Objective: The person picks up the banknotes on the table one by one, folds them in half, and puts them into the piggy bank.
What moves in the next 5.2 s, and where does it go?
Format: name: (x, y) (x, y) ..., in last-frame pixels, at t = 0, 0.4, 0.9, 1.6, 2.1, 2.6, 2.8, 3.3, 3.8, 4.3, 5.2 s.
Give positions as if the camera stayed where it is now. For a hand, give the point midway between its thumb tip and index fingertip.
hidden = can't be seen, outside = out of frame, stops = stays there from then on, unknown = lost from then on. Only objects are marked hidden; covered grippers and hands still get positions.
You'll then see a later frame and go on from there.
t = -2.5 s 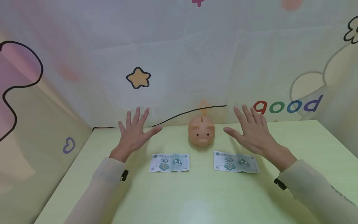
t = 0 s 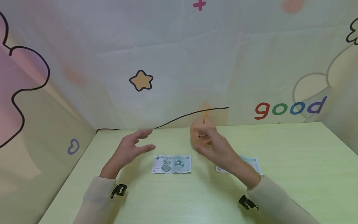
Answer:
green and white 50 banknote: (172, 164) (172, 164) (172, 164) (172, 164) (172, 166) (171, 168) (171, 171) (169, 167) (169, 162) (172, 150) (180, 132)
left hand: (157, 137) (161, 144) (162, 150) (163, 157) (162, 160) (161, 165) (161, 165) (158, 161) (157, 156) (159, 145) (164, 129)
right hand: (196, 138) (192, 141) (189, 147) (188, 157) (187, 161) (187, 164) (188, 162) (188, 158) (190, 151) (193, 142) (202, 126)

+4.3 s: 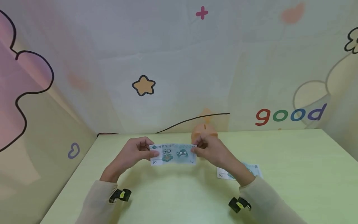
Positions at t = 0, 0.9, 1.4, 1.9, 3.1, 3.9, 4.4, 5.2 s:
green and white 50 banknote: (173, 154) (181, 137) (184, 132) (185, 132) (188, 142) (188, 139) (189, 136) (190, 135)
left hand: (161, 150) (165, 133) (167, 126) (171, 128) (188, 136) (184, 130) (178, 125) (178, 127)
right hand: (194, 147) (203, 130) (206, 126) (204, 126) (192, 135) (189, 135) (197, 129) (199, 128)

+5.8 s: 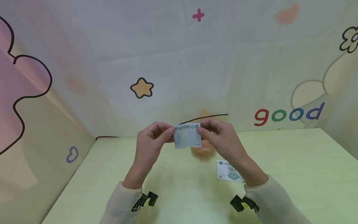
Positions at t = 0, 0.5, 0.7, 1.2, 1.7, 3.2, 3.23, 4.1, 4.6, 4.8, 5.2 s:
green and white 50 banknote: (187, 136) (189, 135) (189, 134) (189, 134) (191, 131) (194, 129) (194, 129) (196, 128) (195, 128) (195, 128) (193, 131)
left hand: (175, 129) (177, 130) (178, 130) (179, 131) (181, 132) (184, 138) (184, 138) (185, 139) (186, 140) (185, 139) (183, 135)
right hand: (198, 129) (199, 128) (200, 127) (200, 126) (202, 125) (205, 123) (205, 123) (207, 122) (207, 122) (206, 122) (203, 124)

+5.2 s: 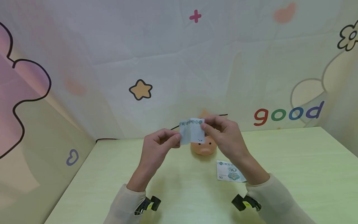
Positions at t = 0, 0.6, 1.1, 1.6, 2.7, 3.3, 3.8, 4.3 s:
green and white 50 banknote: (192, 131) (192, 133) (192, 136) (191, 137) (192, 130) (194, 123) (192, 128) (192, 128)
left hand: (182, 135) (184, 135) (184, 134) (186, 134) (189, 128) (191, 122) (187, 120) (187, 121)
right hand: (202, 125) (200, 126) (196, 128) (194, 129) (199, 122) (200, 118) (197, 122) (197, 122)

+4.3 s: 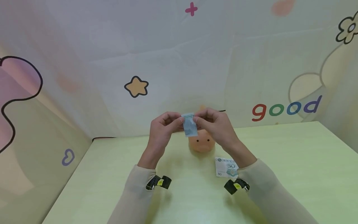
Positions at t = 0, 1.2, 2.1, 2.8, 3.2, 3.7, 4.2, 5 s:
green and white 50 banknote: (190, 125) (193, 124) (195, 122) (196, 120) (195, 121) (196, 120) (197, 118) (198, 118)
left hand: (184, 118) (187, 121) (190, 123) (191, 124) (190, 124) (192, 126) stops
right hand: (195, 119) (198, 117) (200, 115) (202, 113) (200, 115) (202, 114) (203, 113) (204, 112)

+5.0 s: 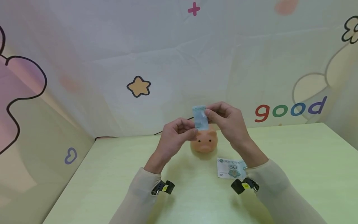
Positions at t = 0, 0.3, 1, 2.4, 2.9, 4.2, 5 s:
green and white 50 banknote: (200, 118) (200, 118) (197, 122) (196, 126) (195, 131) (199, 124) (201, 121)
left hand: (196, 128) (195, 124) (192, 120) (193, 122) (191, 122) (197, 127) (200, 128)
right hand: (206, 112) (206, 112) (202, 116) (198, 119) (196, 123) (201, 117) (204, 113)

